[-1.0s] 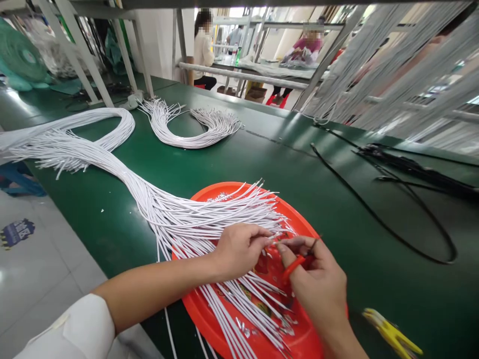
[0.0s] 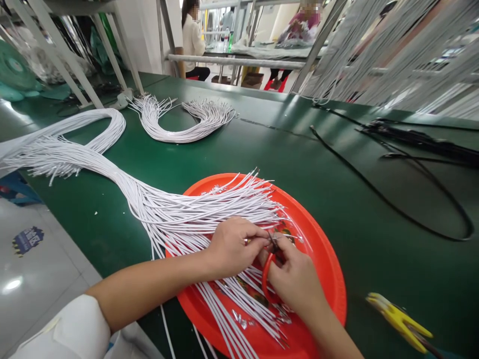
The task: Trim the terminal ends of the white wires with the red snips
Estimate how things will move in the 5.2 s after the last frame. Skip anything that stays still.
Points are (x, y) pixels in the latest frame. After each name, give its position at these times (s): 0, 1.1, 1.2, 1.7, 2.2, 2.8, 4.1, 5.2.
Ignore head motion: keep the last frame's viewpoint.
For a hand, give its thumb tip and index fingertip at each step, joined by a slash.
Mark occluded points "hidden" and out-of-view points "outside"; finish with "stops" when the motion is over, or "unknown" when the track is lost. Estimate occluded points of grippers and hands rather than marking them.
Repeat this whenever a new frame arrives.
red-handled snips: (270, 259) (291, 259) (294, 259) (306, 257) stops
right hand: (260, 248)/(262, 245) (277, 246)/(283, 242) (277, 245)/(284, 243) (279, 239)/(293, 238) (279, 239)/(293, 239) (278, 240)/(296, 247) (278, 240)/(294, 244) (276, 240)/(297, 250)

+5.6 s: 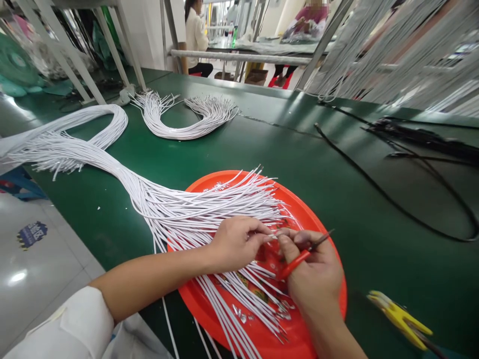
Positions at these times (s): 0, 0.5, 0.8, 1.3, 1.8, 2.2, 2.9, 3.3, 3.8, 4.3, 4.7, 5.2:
red-handled snips: (305, 254) (308, 260) (306, 259) (306, 255) (304, 253) (310, 255) (300, 259) (309, 252) (295, 254) (313, 245) (319, 246) (323, 246)
white wire: (272, 235) (271, 232) (269, 234) (269, 237) (272, 231) (273, 235) (272, 236) (273, 236) (271, 234) (272, 245) (264, 271) hidden
left hand: (267, 236)/(272, 240) (264, 232)/(271, 240) (265, 236)/(270, 245) (265, 234)/(269, 242) (268, 233)/(272, 236) (269, 235)/(274, 236) (266, 235)/(266, 249) (269, 238)/(272, 242) (264, 234)/(267, 237) (267, 245)/(272, 251) (260, 268)/(259, 272) (252, 235)/(248, 234)
right hand: (279, 234)/(295, 241) (282, 243)/(289, 237) (292, 246)/(280, 237) (284, 248)/(275, 239) (286, 232)/(298, 232) (281, 235)/(297, 233) (281, 241)/(285, 235) (285, 232)/(295, 228) (274, 236)/(285, 231) (294, 227)/(306, 228) (301, 226)/(316, 226) (304, 227)/(317, 227)

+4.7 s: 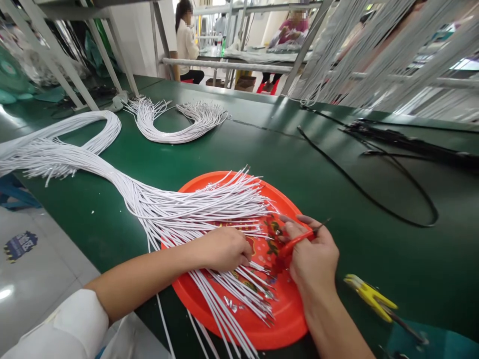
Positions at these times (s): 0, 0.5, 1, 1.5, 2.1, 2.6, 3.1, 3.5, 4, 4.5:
red-handled snips: (301, 237) (303, 237) (304, 234) (302, 243) (295, 244) (284, 249) (286, 247) (285, 249) (262, 250) (260, 252)
left hand: (249, 261)/(249, 265) (242, 231)/(238, 231) (258, 226)/(263, 222) (257, 224)/(259, 226) (257, 230)/(259, 229) (254, 233)/(258, 240) (255, 231)/(259, 237) (254, 232)/(259, 238) (255, 225)/(260, 227) (256, 229)/(260, 231)
right hand: (284, 219)/(298, 219) (287, 220)/(299, 220) (289, 219)/(301, 219) (277, 224)/(289, 223) (272, 227)/(283, 226) (268, 233)/(275, 231) (270, 230)/(276, 230) (269, 231)/(275, 229) (246, 239)/(252, 237) (248, 240)/(254, 243)

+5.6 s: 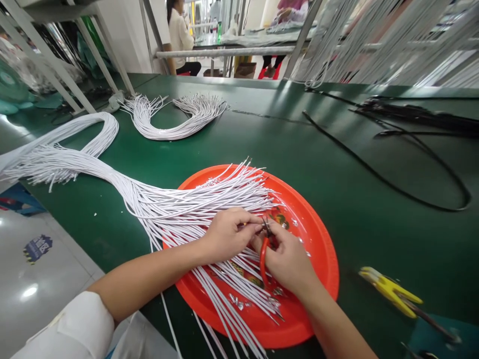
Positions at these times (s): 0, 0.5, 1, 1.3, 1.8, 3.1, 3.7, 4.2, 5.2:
red-handled snips: (265, 247) (283, 241) (294, 239) (286, 235) (302, 249) (290, 236) (328, 237) (323, 238) (309, 240)
white wire: (262, 223) (256, 212) (259, 226) (260, 229) (270, 243) (257, 212) (267, 248) hidden hidden
left hand: (258, 225)/(265, 230) (250, 215)/(256, 217) (253, 226)/(260, 229) (250, 233)/(257, 237) (265, 241)/(271, 248) (251, 214)/(258, 213) (264, 246)/(267, 248) (259, 240)/(264, 235) (264, 228)/(271, 232)
right hand: (252, 237)/(258, 240) (265, 226)/(271, 223) (279, 240)/(258, 228) (273, 242)/(265, 231) (271, 241)/(284, 237) (265, 221)/(276, 219) (313, 212)/(322, 214) (310, 211)/(318, 214) (281, 221)/(293, 220)

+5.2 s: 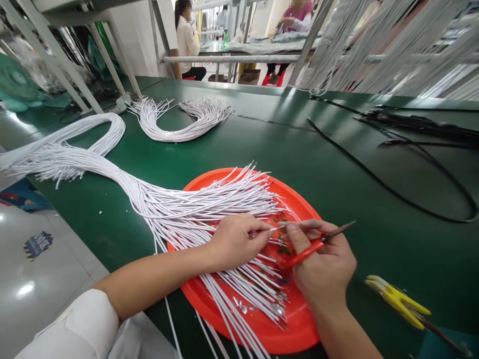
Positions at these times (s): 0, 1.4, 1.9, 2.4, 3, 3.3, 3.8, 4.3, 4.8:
red-handled snips: (316, 244) (305, 244) (301, 244) (288, 245) (270, 252) (271, 252) (289, 249) (294, 246) (302, 243)
white wire: (275, 228) (271, 228) (269, 226) (267, 223) (269, 224) (268, 226) (266, 220) (269, 226) (270, 225)
left hand: (270, 231)/(277, 236) (267, 231)/(265, 236) (266, 228)/(265, 232) (267, 225)/(266, 226) (266, 228)/(266, 228) (266, 230)/(266, 229) (268, 224)/(264, 225) (265, 227)/(263, 230) (265, 227)/(263, 230)
right hand: (287, 225)/(299, 224) (278, 223)/(290, 224) (273, 227)/(285, 223) (267, 230)/(274, 228) (258, 240)/(262, 241) (256, 240)/(264, 244) (265, 231)/(272, 228) (273, 230)/(283, 229) (275, 226)/(290, 226)

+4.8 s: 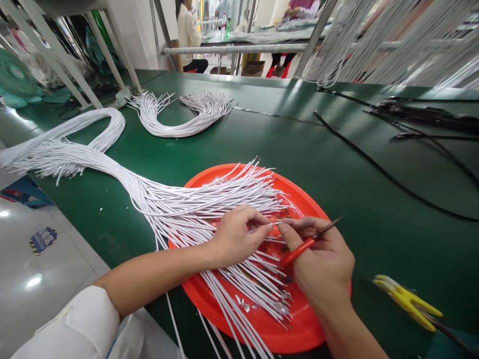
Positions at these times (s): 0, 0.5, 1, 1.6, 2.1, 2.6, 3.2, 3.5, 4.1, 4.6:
red-handled snips: (308, 242) (297, 244) (294, 240) (307, 241) (305, 242) (300, 245) (296, 241) (318, 241) (292, 240) (329, 235)
left hand: (269, 225)/(266, 228) (270, 226)/(267, 230) (271, 231)/(272, 234) (270, 224)/(269, 228) (272, 226)/(270, 229) (272, 229)/(272, 231) (275, 230)/(272, 235) (270, 227)/(272, 229) (265, 224)/(267, 229) (273, 232)/(274, 235)
right hand: (280, 224)/(295, 224) (278, 226)/(291, 231) (278, 225)/(291, 228) (277, 224)/(294, 223) (278, 227)/(296, 231) (283, 234)/(282, 232) (280, 225)/(286, 219) (290, 219)/(297, 219) (274, 226)/(281, 224) (310, 213)/(324, 213)

